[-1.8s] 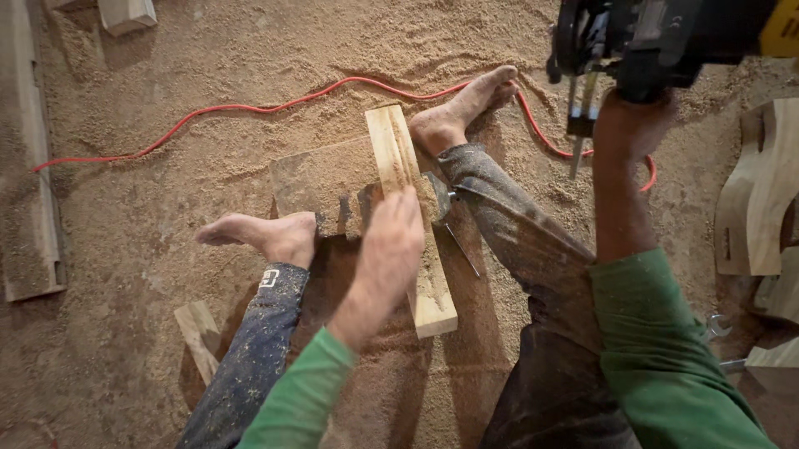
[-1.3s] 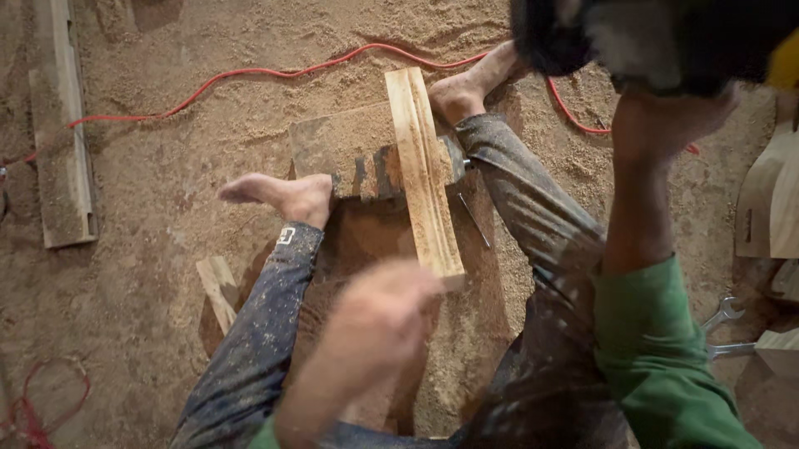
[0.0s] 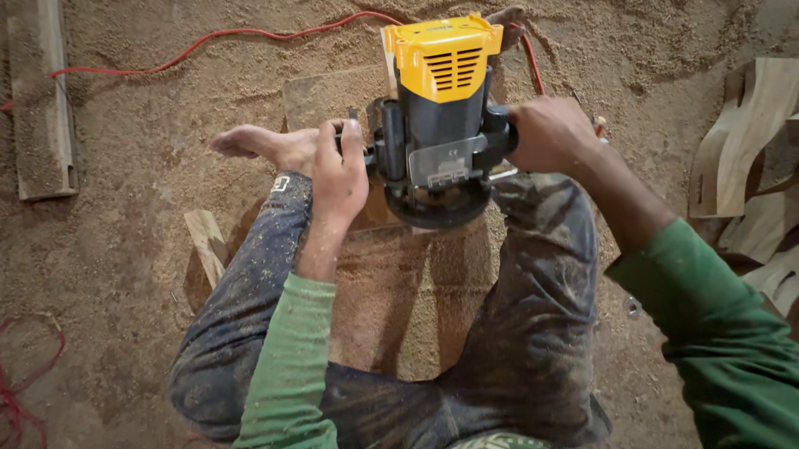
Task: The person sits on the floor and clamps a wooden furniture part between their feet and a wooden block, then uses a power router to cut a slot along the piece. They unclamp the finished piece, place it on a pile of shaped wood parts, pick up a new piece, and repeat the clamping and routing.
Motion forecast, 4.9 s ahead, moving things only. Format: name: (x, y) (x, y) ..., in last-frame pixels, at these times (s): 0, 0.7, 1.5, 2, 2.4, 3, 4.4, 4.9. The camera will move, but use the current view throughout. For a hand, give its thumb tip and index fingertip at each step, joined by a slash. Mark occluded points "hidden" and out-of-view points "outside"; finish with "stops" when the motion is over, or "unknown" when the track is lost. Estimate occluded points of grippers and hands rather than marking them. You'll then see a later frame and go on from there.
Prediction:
yellow and black power router: (437, 125) (439, 124) (442, 127) (441, 126) (442, 131) (447, 143) (756, 86) (731, 204)
left hand: (350, 126)/(351, 129) (350, 122)/(348, 129) (352, 121)/(351, 128) (353, 127)/(350, 133) (355, 137)/(353, 139) (357, 145)/(362, 147) (357, 143)/(329, 102) (430, 195)/(390, 164)
right hand: (510, 145)/(515, 140) (494, 151)/(528, 150) (507, 158)/(531, 154) (506, 151)/(527, 147) (507, 154)/(520, 153) (505, 165)/(514, 156) (679, 138)/(684, 151) outside/(502, 9)

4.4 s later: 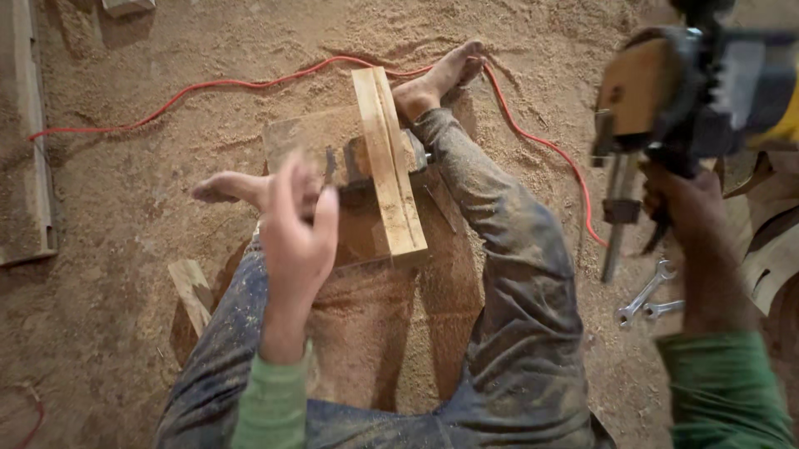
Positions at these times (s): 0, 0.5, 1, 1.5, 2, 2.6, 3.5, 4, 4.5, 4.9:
yellow and black power router: (702, 102) (692, 219) stops
curved wooden piece with a long slot: (390, 162) (390, 162) (386, 152) (376, 150) (331, 164) (320, 151) (390, 181) (388, 176) (385, 177) (382, 178)
metal vise on a base board: (353, 162) (353, 162) (353, 162) (353, 162) (308, 162) (307, 161) (361, 187) (352, 183) stops
thin metal vise handle rod: (441, 210) (441, 210) (441, 210) (441, 210) (426, 200) (408, 218) (489, 161) (473, 220) (458, 227) (447, 227)
left hand: (330, 190)/(300, 154) (409, 229)/(368, 201) (424, 232)/(377, 196) (415, 234)/(370, 196) (320, 255)/(302, 217) (332, 225)/(293, 204) (403, 257)/(364, 229) stops
right hand: (636, 157)/(643, 169) (449, 41)/(461, 50) (420, 65)/(463, 0) (449, 211)/(456, 209) (432, 210)/(437, 202) (410, 224)/(420, 221) (479, 180)/(467, 183) (459, 219)/(455, 213) (454, 226)/(454, 214) (441, 219)/(444, 218)

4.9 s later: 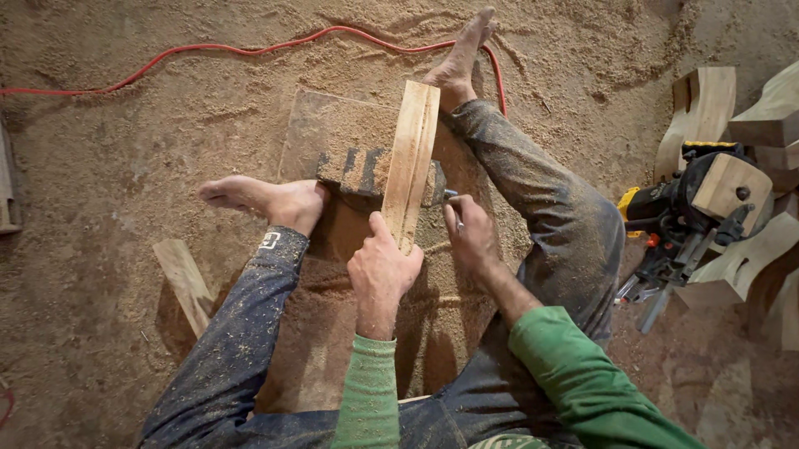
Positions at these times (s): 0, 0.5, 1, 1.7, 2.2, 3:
curved wooden piece with a long slot: (411, 166) (410, 165) (409, 194) (415, 188) (421, 186) (411, 189)
thin metal vise handle rod: (457, 217) (453, 211) (456, 216) (455, 217) (469, 196) (451, 188)
left hand: (416, 245)/(373, 216) (418, 242)/(371, 213) (452, 116)/(393, 72) (432, 100)/(424, 103) (436, 100)/(426, 104) (432, 91)/(412, 71)
right hand: (452, 208)/(453, 208) (444, 193)/(445, 194) (457, 187)/(446, 204) (460, 190)/(446, 208) (464, 169)/(459, 188) (447, 212)/(460, 199)

